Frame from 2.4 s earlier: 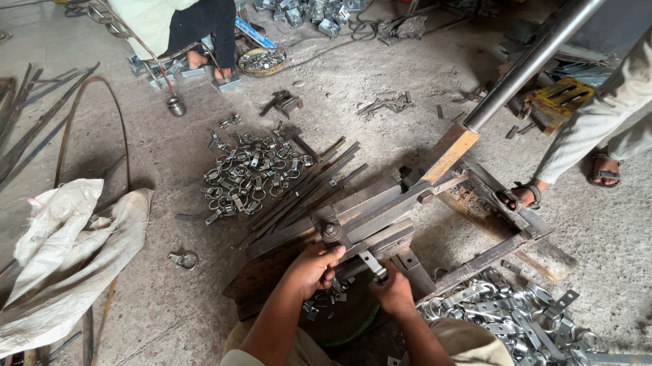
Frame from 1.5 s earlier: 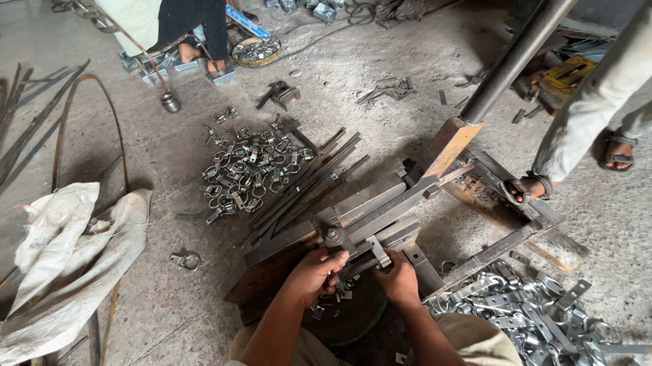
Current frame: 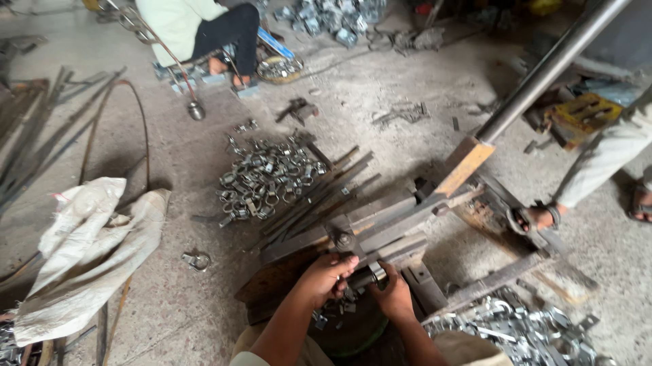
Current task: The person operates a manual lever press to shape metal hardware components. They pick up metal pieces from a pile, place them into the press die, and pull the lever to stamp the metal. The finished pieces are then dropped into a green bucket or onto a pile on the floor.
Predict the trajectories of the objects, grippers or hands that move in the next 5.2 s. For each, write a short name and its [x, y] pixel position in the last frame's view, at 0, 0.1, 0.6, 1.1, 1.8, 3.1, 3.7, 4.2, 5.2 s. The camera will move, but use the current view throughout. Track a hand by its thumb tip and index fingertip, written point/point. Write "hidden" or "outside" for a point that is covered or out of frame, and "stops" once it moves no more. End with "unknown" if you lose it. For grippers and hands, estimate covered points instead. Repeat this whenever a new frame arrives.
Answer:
metal ring clamp with flat tab: [377, 271] [377, 271] [393, 286] [379, 148] hidden hidden hidden hidden hidden
metal ring clamp with flat tab: [337, 281] [337, 281] [346, 286] [354, 290] [371, 291] [377, 283] [378, 283] [408, 270] [376, 279]
left hand: [355, 258]/[348, 268] [356, 259]/[349, 268] [358, 261]/[353, 269] [365, 260]/[365, 274] [366, 256]/[382, 288] [359, 222]/[353, 225] stops
right hand: [369, 285]/[381, 261] [370, 285]/[381, 261] [380, 302]/[395, 289] [429, 238]/[439, 221] [382, 285]/[370, 283] [378, 304]/[384, 273] [373, 301]/[383, 279] [402, 291]/[420, 273] [369, 292]/[383, 272]

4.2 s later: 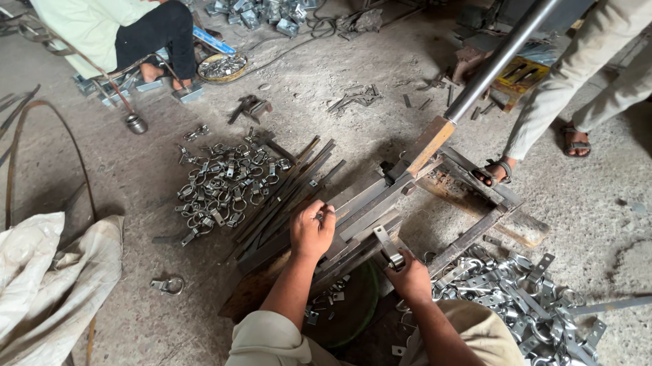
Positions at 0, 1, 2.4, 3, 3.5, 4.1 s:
metal ring clamp with flat tab: [388, 247] [360, 261] [295, 77] hidden hidden hidden
left hand: [331, 207]/[327, 212] [332, 208]/[328, 214] [343, 209]/[339, 210] [330, 199]/[323, 203] [410, 260]/[409, 260] [440, 309]/[434, 307]
right hand: [386, 268]/[400, 247] [355, 274]/[365, 253] [384, 200]/[411, 170] outside [516, 341]/[518, 331] [487, 335]/[484, 319]

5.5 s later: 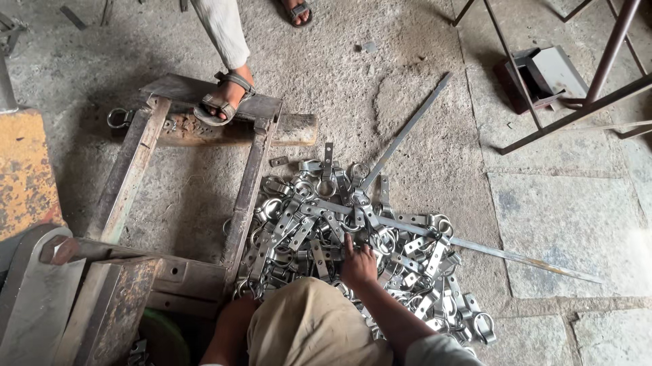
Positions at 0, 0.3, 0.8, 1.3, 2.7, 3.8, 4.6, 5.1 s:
bunch of metal ring clamps: hidden hidden [311, 262] [283, 251] [255, 281] outside [255, 356] [255, 346]
left hand: [263, 317]/[257, 311] [263, 306]/[260, 301] [307, 259]/[298, 258] [295, 248]/[291, 259] [238, 274]/[230, 284] outside [294, 360]/[295, 331] [295, 355]/[290, 334]
right hand: [349, 265]/[348, 233] [343, 254]/[348, 230] [382, 256]/[380, 233] [355, 266]/[382, 231] [324, 251]/[326, 220] [346, 291]/[340, 275] [371, 300]/[388, 261] [376, 265]/[384, 252]

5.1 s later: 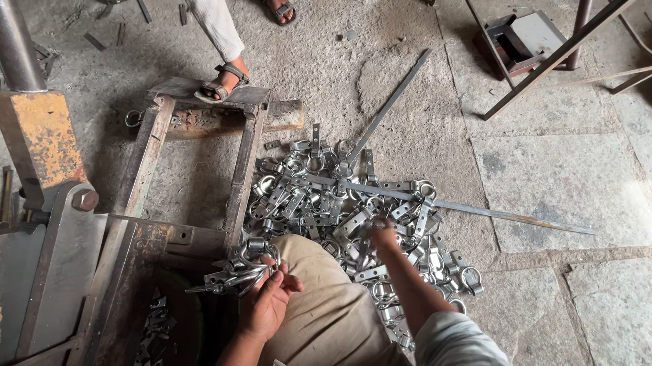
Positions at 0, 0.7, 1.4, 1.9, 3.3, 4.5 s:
bunch of metal ring clamps: [242, 270] [238, 270] [240, 267] [242, 265] [235, 266] outside
left hand: [277, 277]/[273, 263] [272, 275]/[269, 265] [271, 274]/[269, 262] [271, 270]/[268, 258] [261, 272]/[259, 262] [107, 347]/[137, 332]
right hand: [365, 224]/[373, 213] [356, 248]/[359, 212] [370, 192]/[381, 170] [375, 244]/[363, 225] [359, 221]/[365, 197] [190, 310]/[166, 295]

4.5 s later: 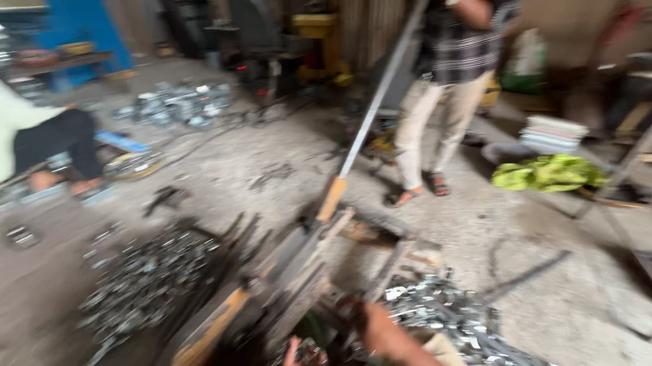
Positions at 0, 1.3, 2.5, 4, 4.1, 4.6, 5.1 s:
bunch of metal ring clamps: [309, 353] [244, 327] [247, 321] [243, 327] [240, 328] [253, 329] [251, 328]
metal ring clamp with flat tab: hidden [312, 294] [297, 315] [316, 303] [311, 304] [297, 311] [294, 311]
left hand: [301, 318]/[311, 324] [260, 296]/[262, 316] [262, 296]/[265, 312] [261, 299]/[265, 304] [254, 305]/[262, 307] [266, 302]/[271, 313] [265, 301]/[271, 313]
right hand: [360, 320]/[349, 304] [311, 316]/[322, 295] [298, 333]/[304, 309] [312, 315]/[325, 305] [309, 316]/[315, 297] [293, 326]/[301, 304] [292, 326]/[298, 303]

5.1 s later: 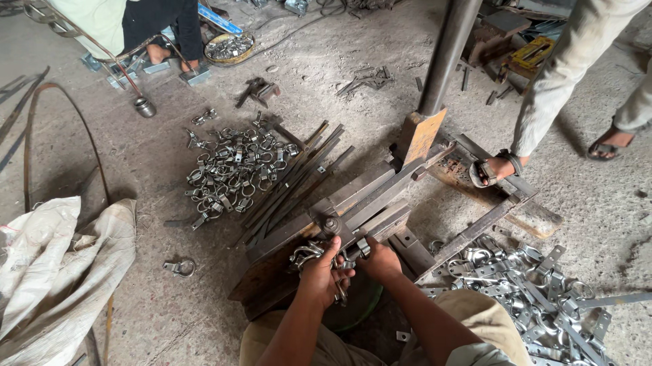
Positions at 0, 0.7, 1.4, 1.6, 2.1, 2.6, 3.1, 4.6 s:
bunch of metal ring clamps: [317, 261] [316, 262] [349, 298] [351, 293] [345, 291] [300, 262] [309, 258] [303, 259]
metal ring clamp with flat tab: [363, 247] [366, 246] [351, 138] [345, 97] hidden hidden hidden hidden
metal ring clamp with flat tab: hidden hidden hidden hidden [381, 291] [384, 235] [378, 251] [397, 228]
left hand: [335, 239]/[339, 250] [333, 239]/[336, 249] [352, 288]/[369, 292] [356, 284]/[373, 284] [368, 292]/[375, 305] [328, 232]/[337, 250] [342, 232]/[350, 249] [334, 235]/[340, 247]
right hand: [357, 262]/[368, 239] [359, 258]/[371, 236] [447, 229]/[441, 233] [399, 199]/[404, 189] [384, 265]/[378, 263] [381, 257]/[391, 232] [374, 269]/[380, 239] [392, 253]/[408, 234]

